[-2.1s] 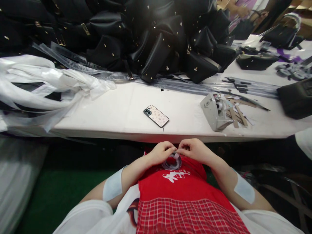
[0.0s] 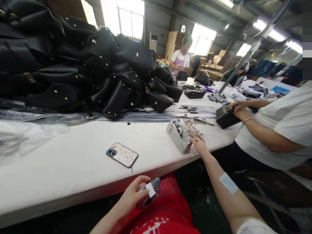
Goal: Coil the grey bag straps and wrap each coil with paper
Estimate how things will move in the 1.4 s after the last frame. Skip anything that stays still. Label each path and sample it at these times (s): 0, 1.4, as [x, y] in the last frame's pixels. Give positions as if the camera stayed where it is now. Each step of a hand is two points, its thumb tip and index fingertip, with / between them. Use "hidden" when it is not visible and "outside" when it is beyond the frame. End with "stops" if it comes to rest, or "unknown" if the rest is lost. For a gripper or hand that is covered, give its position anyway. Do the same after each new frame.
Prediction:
grey strap in clear sleeve: [149, 192] [155, 169]
white paper strip: [151, 190] [157, 170]
left hand: [150, 191]/[149, 182] [157, 174]/[154, 164]

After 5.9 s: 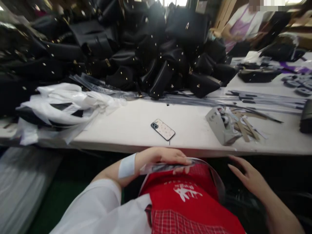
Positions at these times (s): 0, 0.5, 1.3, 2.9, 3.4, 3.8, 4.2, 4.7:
grey strap in clear sleeve: [193, 162] [181, 171] [186, 141] hidden [179, 127] [185, 141] [187, 136] [193, 156]
left hand: [193, 167]/[188, 178] [187, 168]/[183, 185] [178, 126]/[180, 132] unknown
right hand: [220, 163]/[216, 155] [190, 167]/[186, 159] [190, 170]/[186, 165] unknown

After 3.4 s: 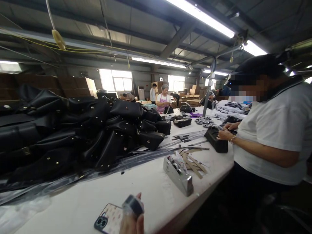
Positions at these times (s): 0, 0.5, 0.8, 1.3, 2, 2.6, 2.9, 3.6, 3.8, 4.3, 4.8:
grey strap in clear sleeve: [133, 207] [145, 225] [143, 217] outside outside outside outside outside outside outside outside
white paper strip: hidden hidden hidden hidden hidden hidden hidden hidden hidden [157, 172] outside
tan paper strip: hidden hidden hidden hidden hidden [189, 165] [153, 194] [155, 196] [155, 195] [153, 189] [153, 189]
white paper strip: hidden hidden hidden hidden hidden hidden hidden hidden hidden [155, 174] [163, 197]
left hand: [137, 209]/[141, 205] [137, 203]/[146, 221] [150, 217]/[148, 218] [147, 216]/outside outside outside outside outside outside outside outside

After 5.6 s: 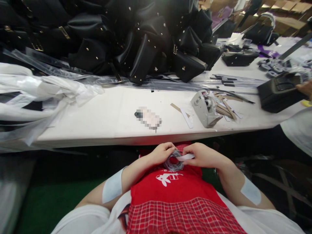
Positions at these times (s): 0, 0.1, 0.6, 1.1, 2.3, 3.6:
grey strap in clear sleeve: [174, 162] [175, 162] [175, 163] [175, 157] [175, 148] [178, 138]
white paper strip: [185, 157] [184, 154] [181, 155] [180, 155] [175, 145] [179, 138]
left hand: [176, 149]/[177, 153] [177, 151]/[177, 154] [182, 157]/[179, 159] [178, 159]/[177, 159] [176, 147]/[176, 142] [181, 140]/[179, 135]
right hand: [181, 161]/[184, 161] [182, 158]/[185, 159] [180, 150]/[181, 153] [177, 150]/[176, 151] [193, 141]/[188, 130] [193, 134]/[189, 139]

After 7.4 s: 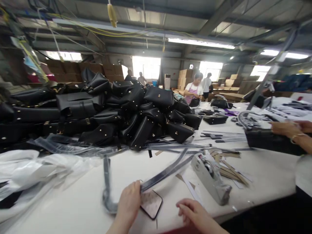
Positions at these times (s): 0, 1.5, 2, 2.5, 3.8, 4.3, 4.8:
grey strap in clear sleeve: [152, 181] outside outside outside outside outside [191, 230]
grey strap in clear sleeve: [157, 183] [132, 196] stops
right hand: [179, 205]/[177, 211] outside outside outside outside/[202, 220] outside/[205, 209] outside

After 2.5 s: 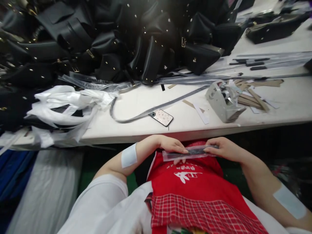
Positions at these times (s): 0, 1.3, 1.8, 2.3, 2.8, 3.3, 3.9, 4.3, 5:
grey strap in clear sleeve: [191, 152] [203, 135] [197, 132] [192, 129] [179, 114] [183, 119] [165, 103] [161, 95] [187, 120]
right hand: [204, 150]/[207, 153] [205, 137]/[203, 124] [212, 132]/[207, 118] [212, 130]/[209, 136] [196, 151]/[193, 158] [210, 128]/[205, 134] [207, 124]/[202, 130] [185, 140]/[182, 141] [193, 125]/[183, 128]

